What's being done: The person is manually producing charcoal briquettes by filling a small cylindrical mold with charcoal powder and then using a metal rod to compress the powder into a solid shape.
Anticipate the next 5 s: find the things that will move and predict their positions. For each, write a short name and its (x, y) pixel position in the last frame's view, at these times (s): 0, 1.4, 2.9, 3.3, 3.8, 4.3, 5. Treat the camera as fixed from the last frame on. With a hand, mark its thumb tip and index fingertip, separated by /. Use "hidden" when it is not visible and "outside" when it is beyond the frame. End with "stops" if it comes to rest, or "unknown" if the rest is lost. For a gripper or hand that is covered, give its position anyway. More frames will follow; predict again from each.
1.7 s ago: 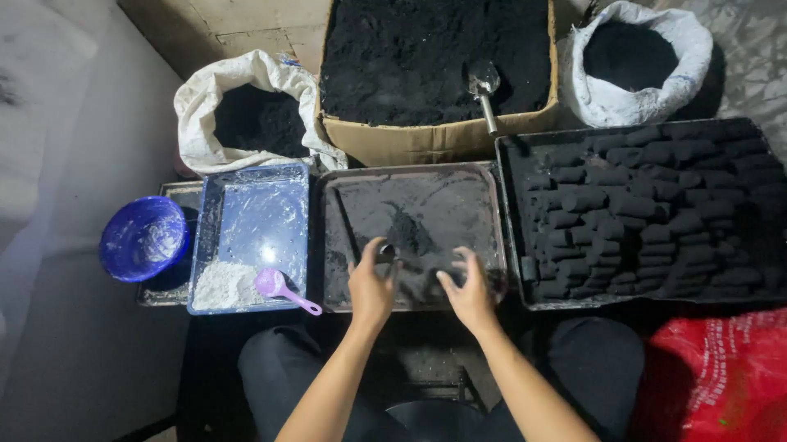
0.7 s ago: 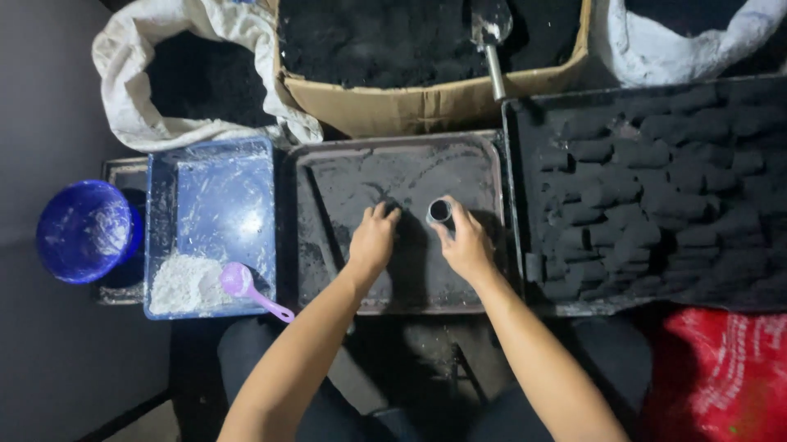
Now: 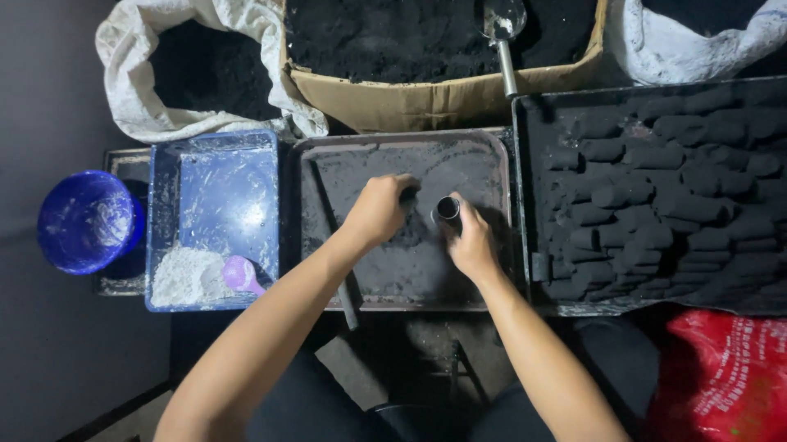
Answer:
left hand: (401, 200)/(414, 184) (431, 253)/(421, 209) (399, 225)/(407, 214) (411, 208)/(420, 198) (433, 206)/(455, 196) (427, 252)/(385, 200) (415, 230)/(413, 211)

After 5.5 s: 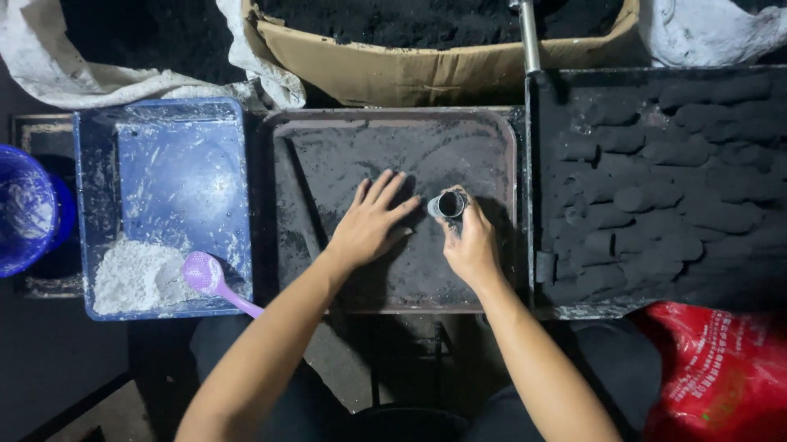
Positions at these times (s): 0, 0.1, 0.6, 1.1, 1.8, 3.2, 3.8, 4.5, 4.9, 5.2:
left hand: (407, 234)/(417, 202) (403, 237)/(415, 207) (387, 237)/(393, 226) (415, 199)/(422, 197) (437, 208)/(461, 200) (408, 219)/(414, 203) (413, 215)/(416, 201) (388, 222)/(400, 213) (410, 196)/(411, 186) (435, 200)/(451, 194)

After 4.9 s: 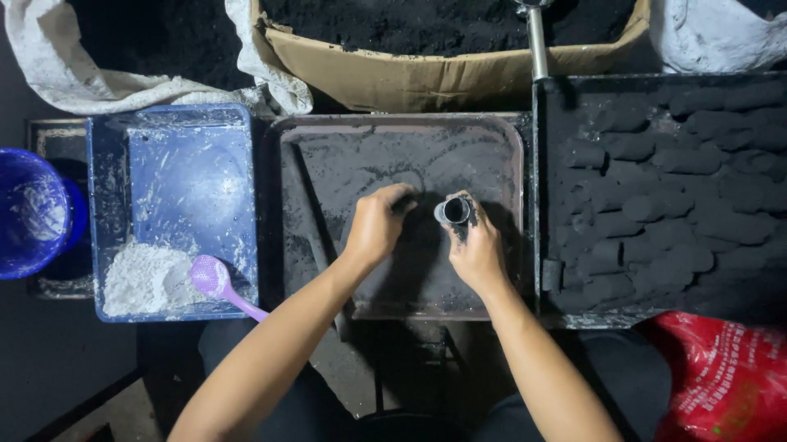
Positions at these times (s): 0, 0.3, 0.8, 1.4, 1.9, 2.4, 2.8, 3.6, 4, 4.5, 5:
left hand: (416, 202)/(417, 192) (440, 208)/(456, 202) (436, 208)/(464, 199) (416, 260)/(386, 185) (431, 221)/(440, 197) (418, 253)/(361, 205) (424, 221)/(428, 199) (397, 235)/(411, 230) (418, 199)/(424, 194) (466, 217)/(480, 208) (431, 252)/(376, 204)
right hand: (443, 221)/(457, 194) (447, 225)/(457, 195) (451, 221)/(460, 209) (443, 222)/(455, 196) (440, 220)/(457, 196) (442, 221)/(455, 195) (442, 220)/(457, 195) (438, 220)/(458, 194) (448, 219)/(460, 196) (454, 223)/(457, 211) (446, 222)/(459, 194)

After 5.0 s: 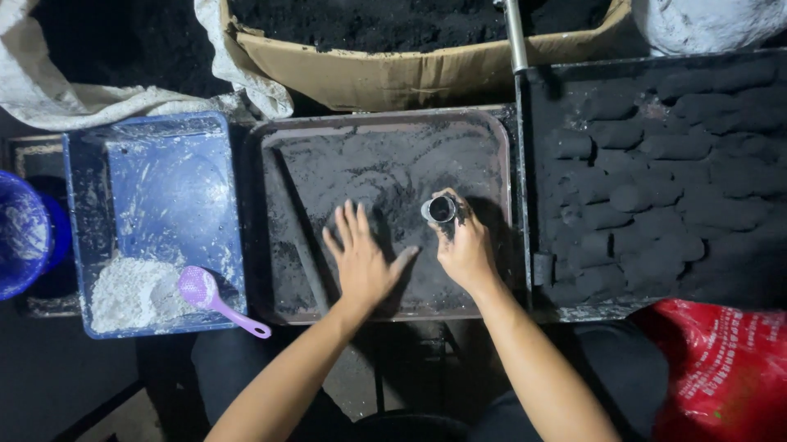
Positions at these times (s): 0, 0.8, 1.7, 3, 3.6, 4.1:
small cylindrical metal mold: (440, 211) (436, 216) (427, 255) stops
left hand: (418, 252)/(360, 206) (394, 242)/(402, 219) (433, 268)/(424, 237) stops
right hand: (432, 221)/(443, 192) (437, 234)/(444, 224) (458, 214)/(427, 193) (431, 234)/(428, 178) (429, 160)/(436, 125) (351, 204)/(333, 185)

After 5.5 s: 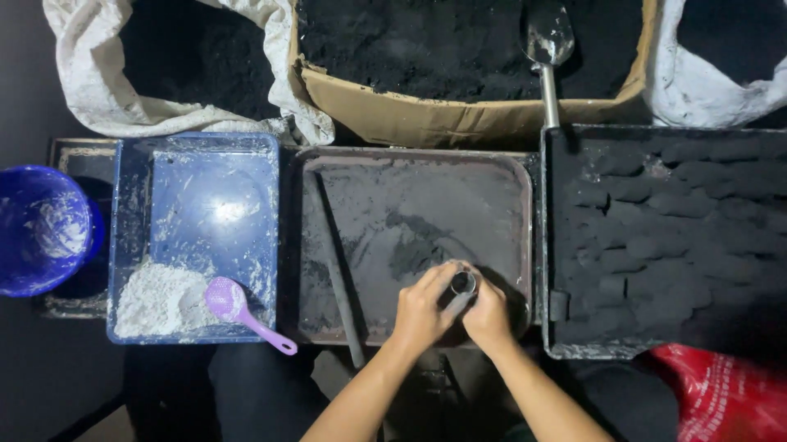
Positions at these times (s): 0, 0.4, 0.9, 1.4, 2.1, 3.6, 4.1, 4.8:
small cylindrical metal mold: (462, 285) (482, 252) (481, 241) stops
left hand: (468, 297)/(461, 267) (441, 310)/(387, 259) (454, 266)/(467, 226) (439, 279)/(421, 231) (435, 242)/(444, 228) (405, 267)/(418, 262) (459, 247)/(475, 246) (460, 251)/(451, 211)
right hand: (461, 290)/(461, 264) (459, 262)/(472, 242) (460, 251)/(474, 231) (460, 252)/(473, 231) (459, 250)/(471, 228) (459, 252)/(471, 231) (460, 253)/(471, 228) (468, 251)/(473, 227)

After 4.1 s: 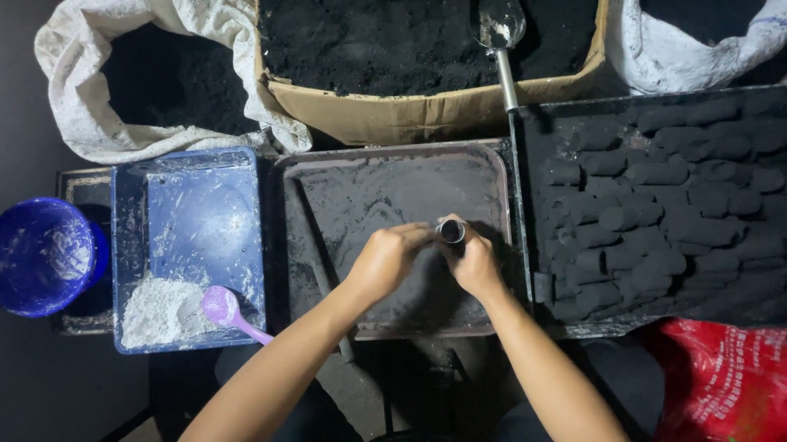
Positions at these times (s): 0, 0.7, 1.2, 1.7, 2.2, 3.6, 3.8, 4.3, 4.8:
left hand: (424, 238)/(440, 235) (424, 241)/(412, 203) (434, 253)/(400, 213) (415, 253)/(428, 238) (425, 262)/(419, 208) (407, 260)/(413, 255) (440, 236)/(447, 227) (441, 247)/(460, 231) (438, 289)/(381, 249)

